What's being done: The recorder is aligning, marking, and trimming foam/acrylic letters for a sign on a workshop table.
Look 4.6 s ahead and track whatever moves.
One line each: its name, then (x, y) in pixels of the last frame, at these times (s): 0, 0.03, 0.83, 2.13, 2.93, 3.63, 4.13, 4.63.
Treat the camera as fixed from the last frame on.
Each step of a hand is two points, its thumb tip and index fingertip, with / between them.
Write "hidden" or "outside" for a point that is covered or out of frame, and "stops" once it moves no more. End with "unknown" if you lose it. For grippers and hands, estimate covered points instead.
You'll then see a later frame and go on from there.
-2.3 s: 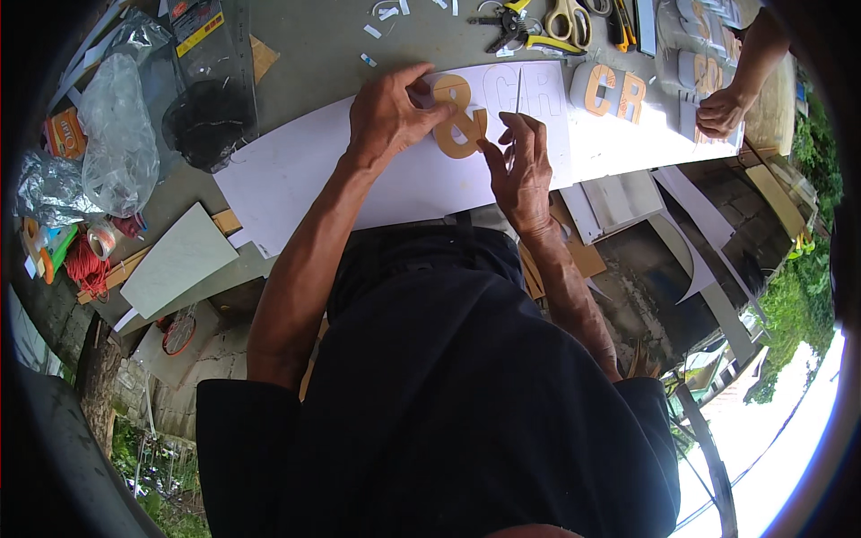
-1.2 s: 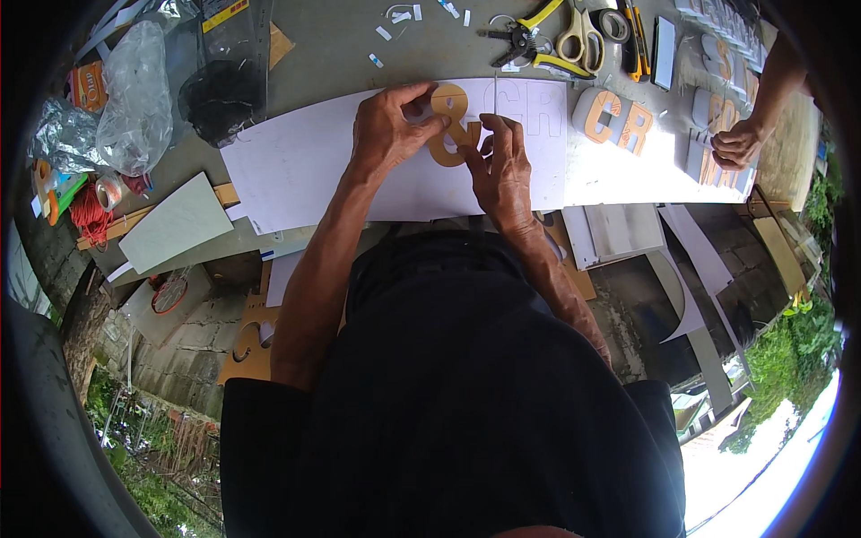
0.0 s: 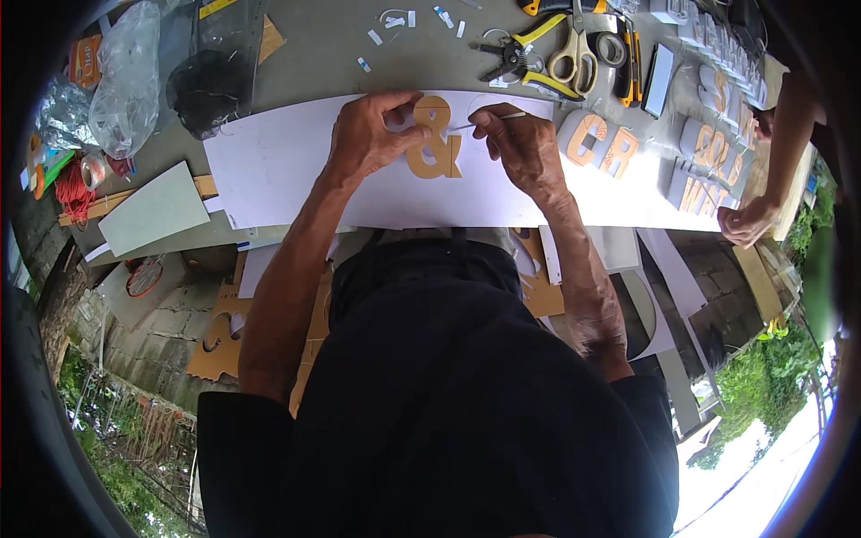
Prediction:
thin metal marking tool: (484, 122) (485, 120) (469, 90) (486, 123) (452, 122) (459, 119) (461, 116) (469, 121)
right hand: (480, 117)/(478, 121) (478, 114)/(478, 119) (452, 99)/(456, 108) (475, 123)/(468, 122) (450, 130)/(445, 123) (467, 126)/(454, 118) (459, 123)/(454, 115) (462, 130)/(457, 121)

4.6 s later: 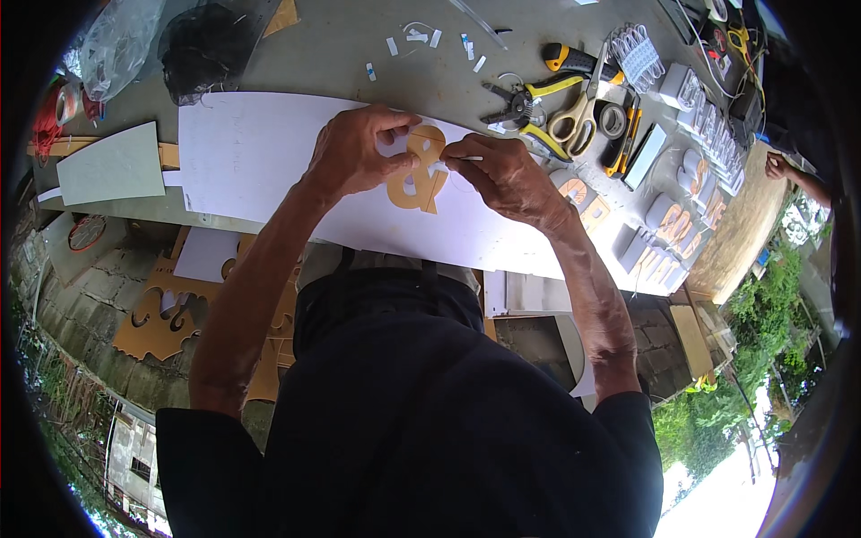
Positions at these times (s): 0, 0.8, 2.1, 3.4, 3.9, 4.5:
thin metal marking tool: (460, 159) (455, 154) (477, 165) (463, 171) (461, 167) (481, 132)
right hand: (450, 166)/(448, 156) (446, 162)/(440, 151) (478, 171)/(472, 163) (460, 174)/(452, 160) (454, 168)/(446, 160) (471, 133)/(464, 124)

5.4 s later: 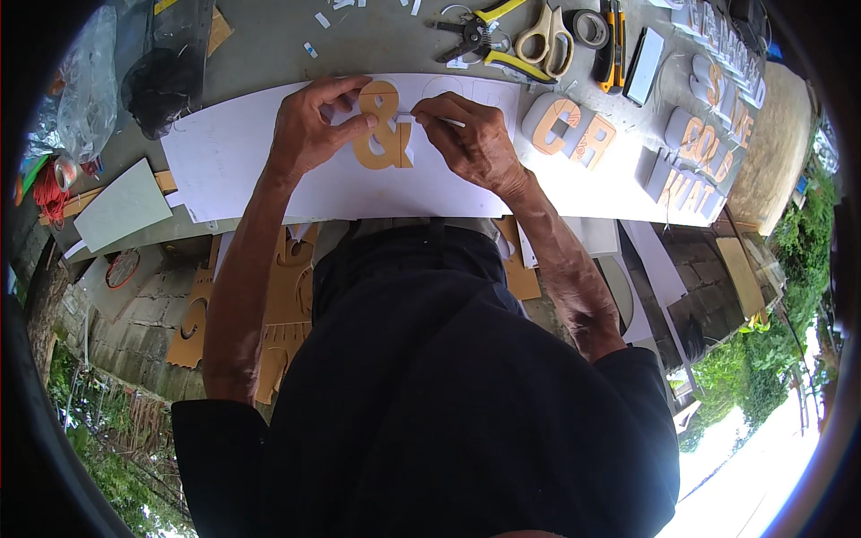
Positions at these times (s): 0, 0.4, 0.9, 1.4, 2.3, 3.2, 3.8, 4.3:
thin metal marking tool: (433, 118) (447, 88) (458, 143) (441, 149) (438, 168) (478, 138) (496, 164) (429, 224)
left hand: (372, 122)/(366, 81) (373, 121)/(366, 82) (372, 123)/(367, 82) (367, 121)/(367, 82) (366, 117)/(363, 83) (373, 123)/(368, 84) (379, 120)/(375, 78) (388, 117)/(387, 80)
right hand: (428, 124)/(420, 113) (438, 97)/(430, 83) (455, 147)/(448, 135) (438, 164)/(438, 146) (439, 178)/(437, 166) (475, 136)/(465, 134) (497, 161)/(486, 155) (437, 229)/(431, 216)

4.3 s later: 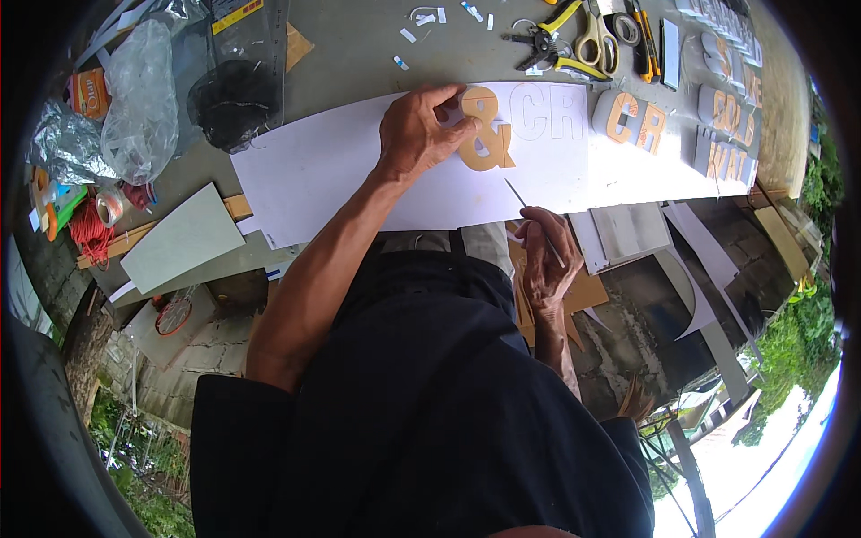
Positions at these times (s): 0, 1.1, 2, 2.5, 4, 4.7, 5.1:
thin metal marking tool: (533, 219) (519, 107) (512, 112) (503, 116) (571, 178) (497, 184) (500, 186)
tan and white ampersand letter: (483, 130) (482, 137) (482, 138) (480, 137) (473, 131) (470, 120) (471, 117)
right hand: (540, 224)/(534, 211) (513, 117)/(507, 111) (506, 127)/(498, 116) (498, 130)/(489, 121) (560, 182)/(562, 173) (494, 198)/(497, 184) (495, 194)/(501, 182)

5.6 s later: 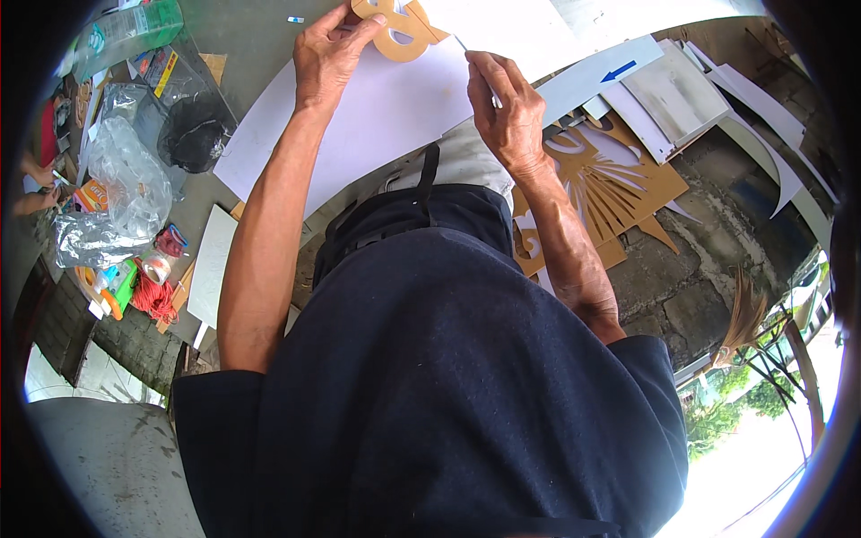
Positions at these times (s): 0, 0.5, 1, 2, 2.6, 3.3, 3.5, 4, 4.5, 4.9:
thin metal marking tool: (478, 67) (465, 70) (444, 72) (429, 83) (432, 80) (516, 50) outside outside outside (343, 11)
tan and white ampersand letter: (397, 24) (403, 23) (402, 22) (412, 26) (417, 27) (405, 22) (412, 15) (414, 23) stops
left hand: (386, 20)/(368, 10) (390, 19)/(372, 7) (388, 17)/(372, 3) (389, 12)/(385, 6) (392, 12)/(385, 6) (392, 14)/outside (401, 14)/outside (403, 21)/(320, 5) (405, 22)/(309, 20) (405, 22)/(302, 26)
right hand: (472, 76)/(469, 55) (460, 83)/(458, 60) (441, 99)/(442, 73) (432, 105)/(426, 84) (437, 98)/(430, 78) (491, 64)/(478, 34) (462, 21)/outside outside (331, 5)/(345, 4) (351, 20)/(356, 15)

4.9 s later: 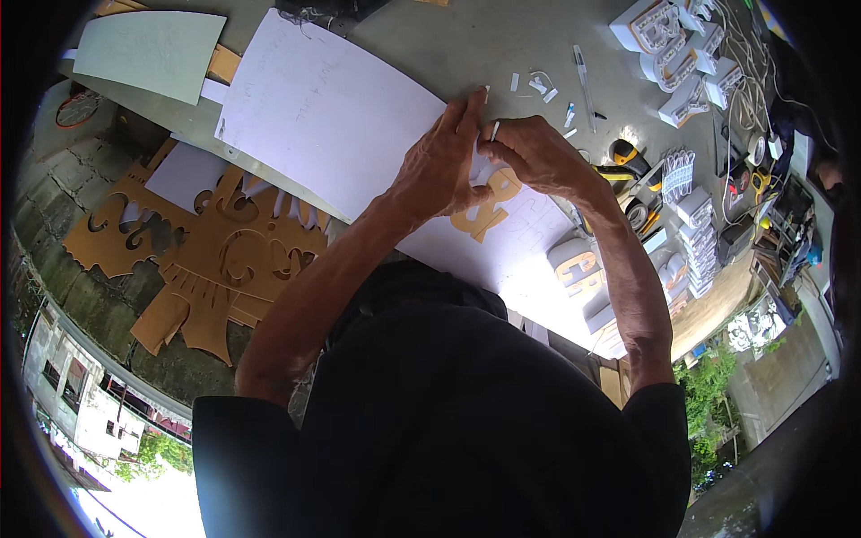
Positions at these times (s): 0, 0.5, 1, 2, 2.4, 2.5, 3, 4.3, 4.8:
thin metal marking tool: (492, 133) (521, 135) (542, 151) (530, 162) (532, 148) (535, 149) (540, 149) (499, 152) (471, 154)
tan and white ampersand letter: (487, 203) (485, 202) (480, 199) (478, 197) (480, 193) (483, 190) (484, 182) (485, 188) (477, 190)
left hand: (484, 189)/(476, 89) (481, 191)/(476, 92) (474, 193)/(476, 93) (476, 185)/(478, 93) (478, 176)/(478, 96) (470, 184)/(473, 116) (486, 256)/(502, 211) (481, 244)/(498, 206) (482, 243)/(499, 206)
right hand: (484, 147)/(488, 144) (510, 136)/(510, 141) (535, 149)/(529, 152) (506, 184)/(527, 181) (492, 180)/(518, 165) (492, 179)/(518, 165) (498, 178)/(522, 167) (474, 160)/(478, 159) (455, 165)/(462, 164)

